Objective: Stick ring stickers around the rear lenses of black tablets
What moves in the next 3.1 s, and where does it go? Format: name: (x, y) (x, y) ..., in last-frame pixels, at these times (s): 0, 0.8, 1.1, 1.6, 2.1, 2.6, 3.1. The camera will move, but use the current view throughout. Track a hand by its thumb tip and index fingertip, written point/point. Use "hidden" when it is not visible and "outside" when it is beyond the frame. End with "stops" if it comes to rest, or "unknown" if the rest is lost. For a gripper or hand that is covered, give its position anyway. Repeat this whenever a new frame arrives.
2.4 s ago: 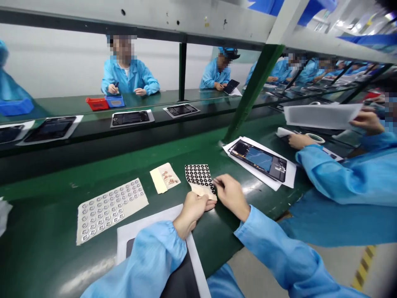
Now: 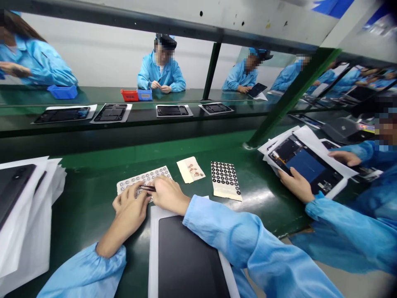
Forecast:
black tweezers: (148, 188) (214, 231) (217, 230) (220, 202) (215, 206) (216, 211) (216, 210)
left hand: (146, 195)/(150, 191) (181, 211)/(181, 199) (182, 210)/(181, 198) (181, 210)/(181, 212) stops
right hand: (152, 191)/(151, 188) (213, 223)/(203, 215) (213, 221)/(204, 216) (217, 205)/(211, 195) (201, 211)/(214, 219) (202, 221)/(205, 220) (201, 217)/(204, 222)

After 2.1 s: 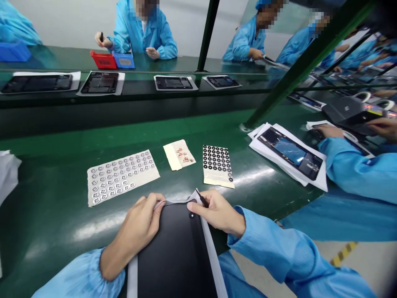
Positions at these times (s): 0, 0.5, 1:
right hand: (185, 205)/(200, 213) (186, 218)/(190, 214) (185, 214)/(189, 216)

